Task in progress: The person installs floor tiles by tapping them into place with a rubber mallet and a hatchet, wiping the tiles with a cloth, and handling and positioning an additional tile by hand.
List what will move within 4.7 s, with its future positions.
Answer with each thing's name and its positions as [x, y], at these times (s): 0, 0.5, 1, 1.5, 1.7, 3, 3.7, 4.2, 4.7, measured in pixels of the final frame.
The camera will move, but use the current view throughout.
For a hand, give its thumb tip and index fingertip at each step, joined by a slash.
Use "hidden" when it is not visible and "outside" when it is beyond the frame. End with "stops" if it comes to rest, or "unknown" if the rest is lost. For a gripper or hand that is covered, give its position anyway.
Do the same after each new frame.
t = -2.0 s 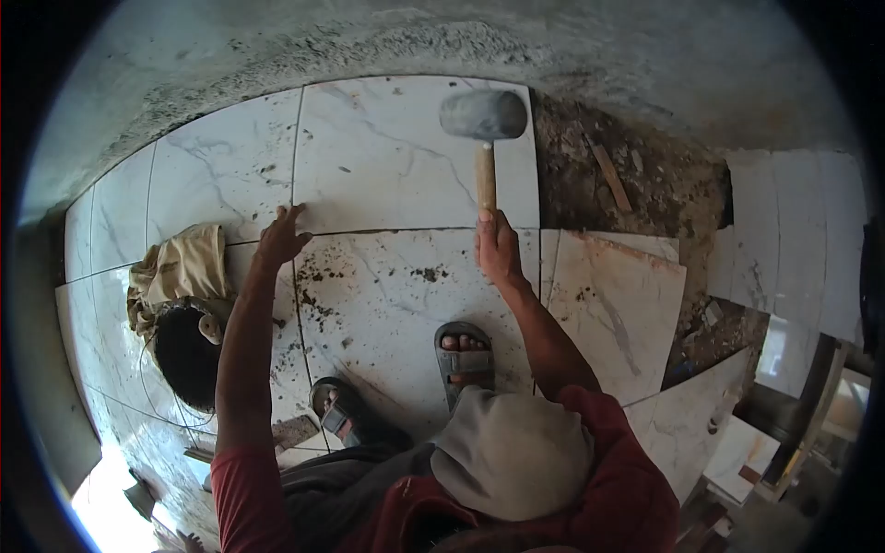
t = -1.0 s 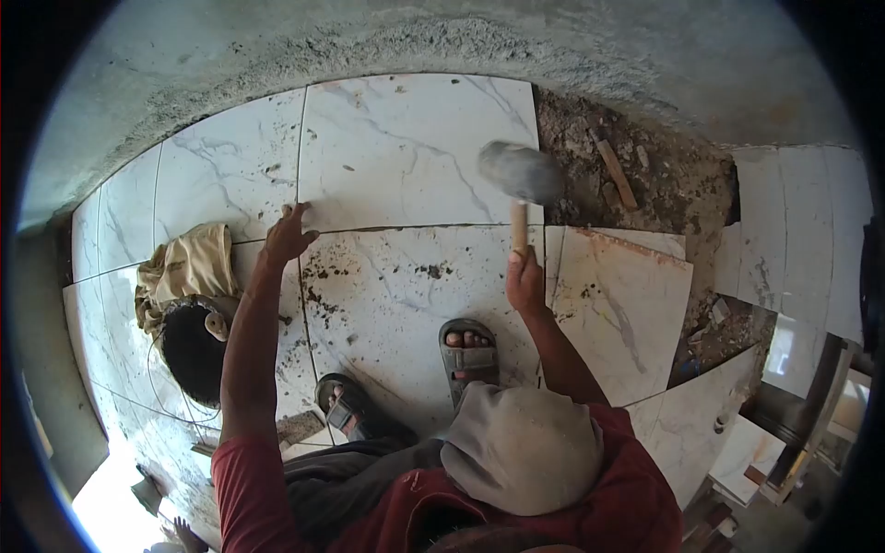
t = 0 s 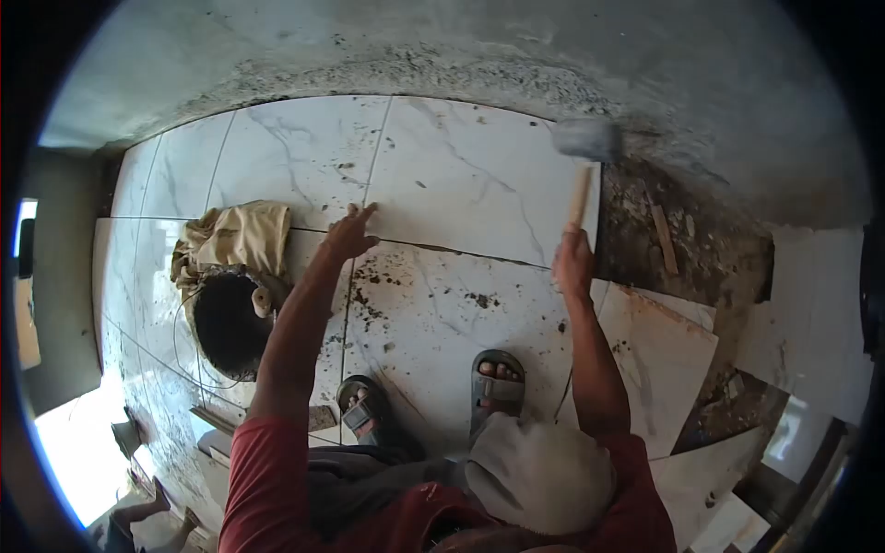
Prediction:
rubber mallet with wooden handle: [585, 149] [568, 172] [593, 202] [549, 168] [543, 170] [511, 178] [521, 130] [512, 124] [517, 142]
right hand: [569, 226]/[561, 236] [568, 236]/[572, 242] [568, 269]/[576, 273] [530, 265]/[542, 267] [539, 256]/[547, 261] [523, 242]/[536, 244] [516, 214]/[527, 219] [504, 212]/[514, 217] [518, 231]/[527, 237]

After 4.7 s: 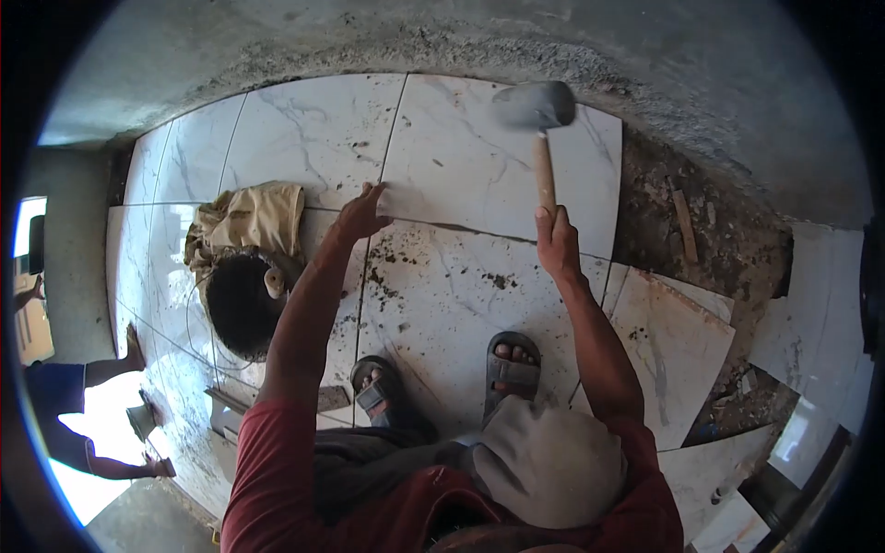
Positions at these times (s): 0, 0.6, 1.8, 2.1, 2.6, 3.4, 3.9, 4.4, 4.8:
rubber mallet with wooden handle: [536, 120] [541, 165] [539, 158] [546, 150] [548, 146] [636, 164] [659, 194] [702, 201] [645, 170]
left hand: [388, 222]/[382, 182] [385, 219]/[380, 177] [387, 218]/[384, 176] [363, 214]/[372, 179] [456, 208]/[456, 171] [493, 203]/[486, 154] [492, 202]/[487, 152] [492, 204]/[498, 160] [493, 205]/[473, 152]
right hand: [538, 211]/[547, 218] [539, 245]/[548, 250] [541, 249]/[549, 256] [539, 238]/[547, 244] [547, 233]/[554, 238] [602, 149]/[605, 150] [622, 178]/[623, 179] [657, 171]/[659, 172] [586, 155]/[588, 147]

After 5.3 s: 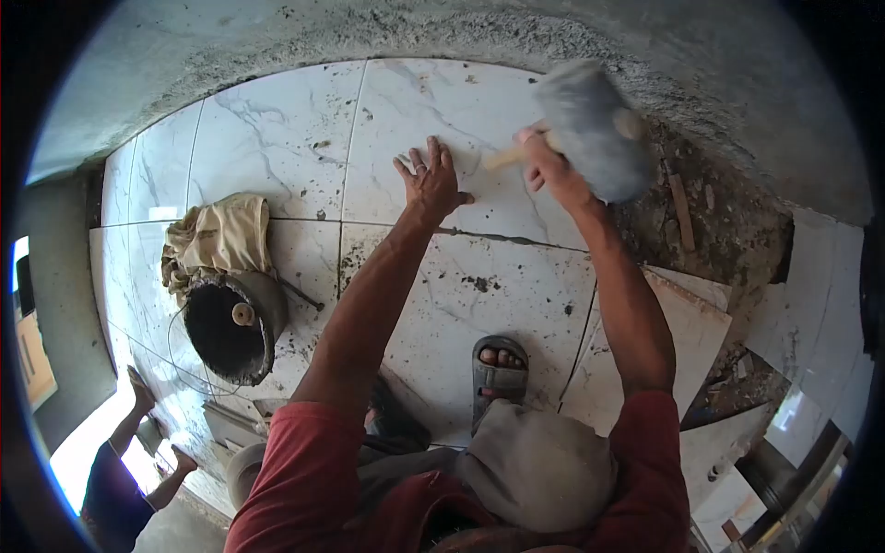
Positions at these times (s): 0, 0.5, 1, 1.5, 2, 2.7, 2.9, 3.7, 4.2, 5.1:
rubber mallet with wooden handle: [578, 137] [532, 88] [481, 48] [440, 39] [440, 44] [406, 86] [402, 83] [389, 75] [411, 53] [414, 27]
right hand: [525, 136]/[521, 138] [485, 84]/[486, 90] [411, 56]/[418, 56] [388, 50]/[392, 58] [397, 53]/[402, 68] [361, 107]/[373, 106] [353, 119]/[365, 115] [350, 104]/[358, 104] [370, 85]/[377, 87] [363, 59]/[370, 60]

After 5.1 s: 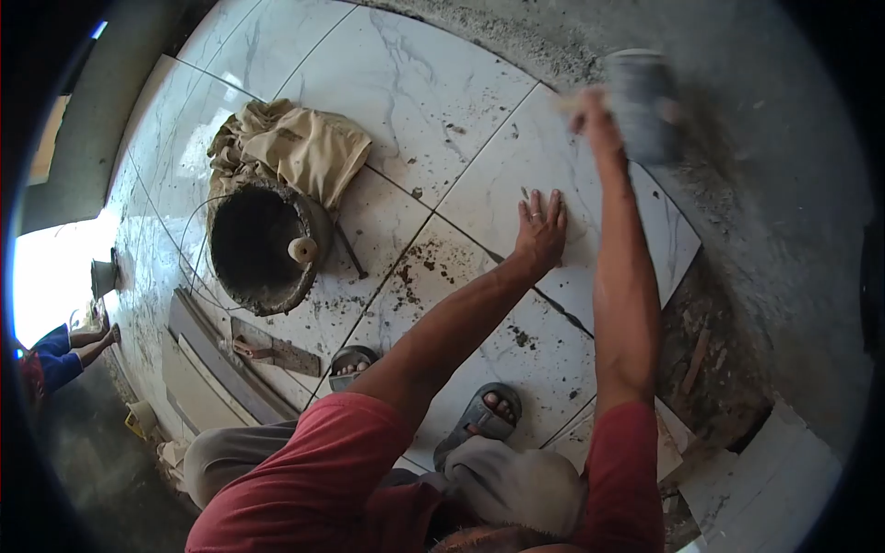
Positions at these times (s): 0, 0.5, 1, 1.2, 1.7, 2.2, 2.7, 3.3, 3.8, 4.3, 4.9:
rubber mallet with wooden handle: [628, 106] [646, 125] [683, 171] [691, 186] [724, 240] [705, 310] [681, 347] [677, 306] [651, 247] [649, 250] [670, 194]
left hand: [556, 263]/[561, 206] [555, 266]/[558, 208] [557, 265]/[562, 204] [558, 265]/[562, 203] [558, 263]/[564, 203] [557, 263]/[565, 203] [556, 262]/[566, 204] [437, 207]/[437, 182] [425, 230]/[437, 209] [427, 239]/[440, 213] [428, 239]/[443, 215]
right hand: [571, 97]/[571, 100] [591, 97]/[588, 106] [641, 139]/[635, 136] [662, 164]/[658, 161] [693, 220]/[688, 219] [678, 288]/[675, 284] [651, 328]/[649, 328] [636, 276]/[630, 273] [609, 250]/[606, 258] [600, 228]/[598, 233] [613, 159]/[611, 160]

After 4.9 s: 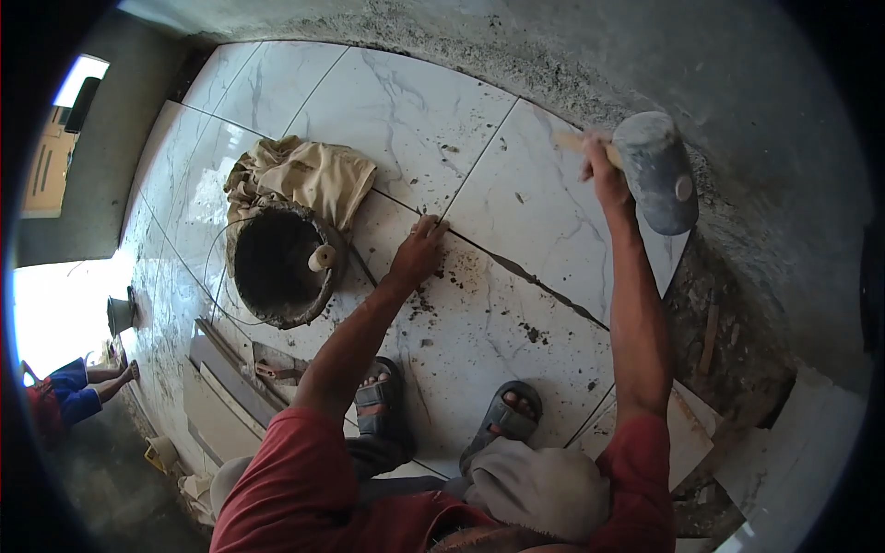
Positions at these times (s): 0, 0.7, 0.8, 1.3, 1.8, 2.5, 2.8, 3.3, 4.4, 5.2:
rubber mallet with wooden handle: [640, 167] [591, 139] [596, 161] [641, 206] [599, 204] [598, 208] [619, 235] [582, 197] [492, 337] [482, 353]
left hand: [435, 248]/[446, 224] [453, 259]/[460, 234] [480, 268]/[483, 239] [495, 280]/[496, 249] [490, 279]/[495, 248] [490, 283]/[496, 251] [489, 282]/[495, 251] [490, 279]/[497, 247] [495, 219]/[499, 174] unknown
right hand: [583, 146]/[583, 148] [545, 145]/[546, 149] [553, 162]/[552, 162] [572, 198]/[568, 200] [546, 218]/[545, 216] [531, 213]/[530, 222] [547, 237]/[554, 244] [533, 209]/[533, 214] [459, 377]/[461, 397] [552, 191]/[571, 162]

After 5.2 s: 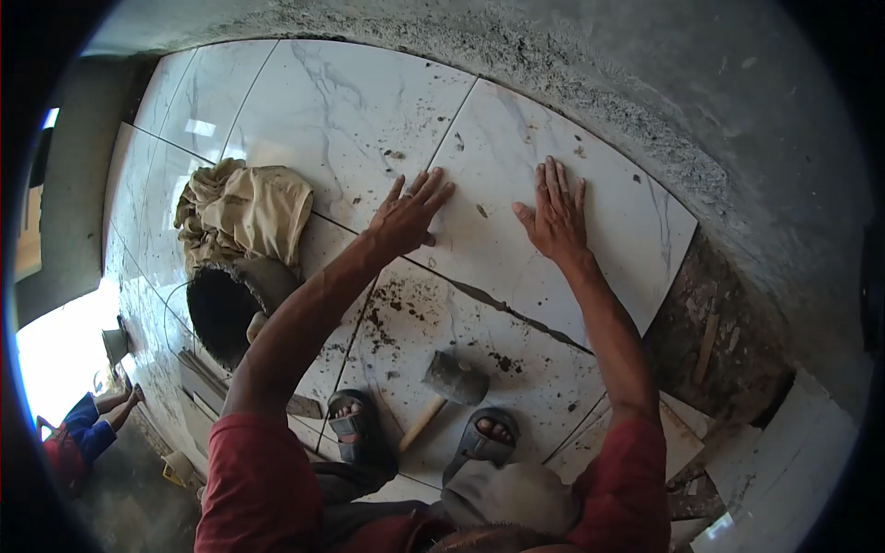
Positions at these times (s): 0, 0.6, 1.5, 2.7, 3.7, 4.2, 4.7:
hatchet with wooden handle: [708, 341] [708, 341] [708, 341] [708, 341] [708, 341] [708, 331] [727, 383]

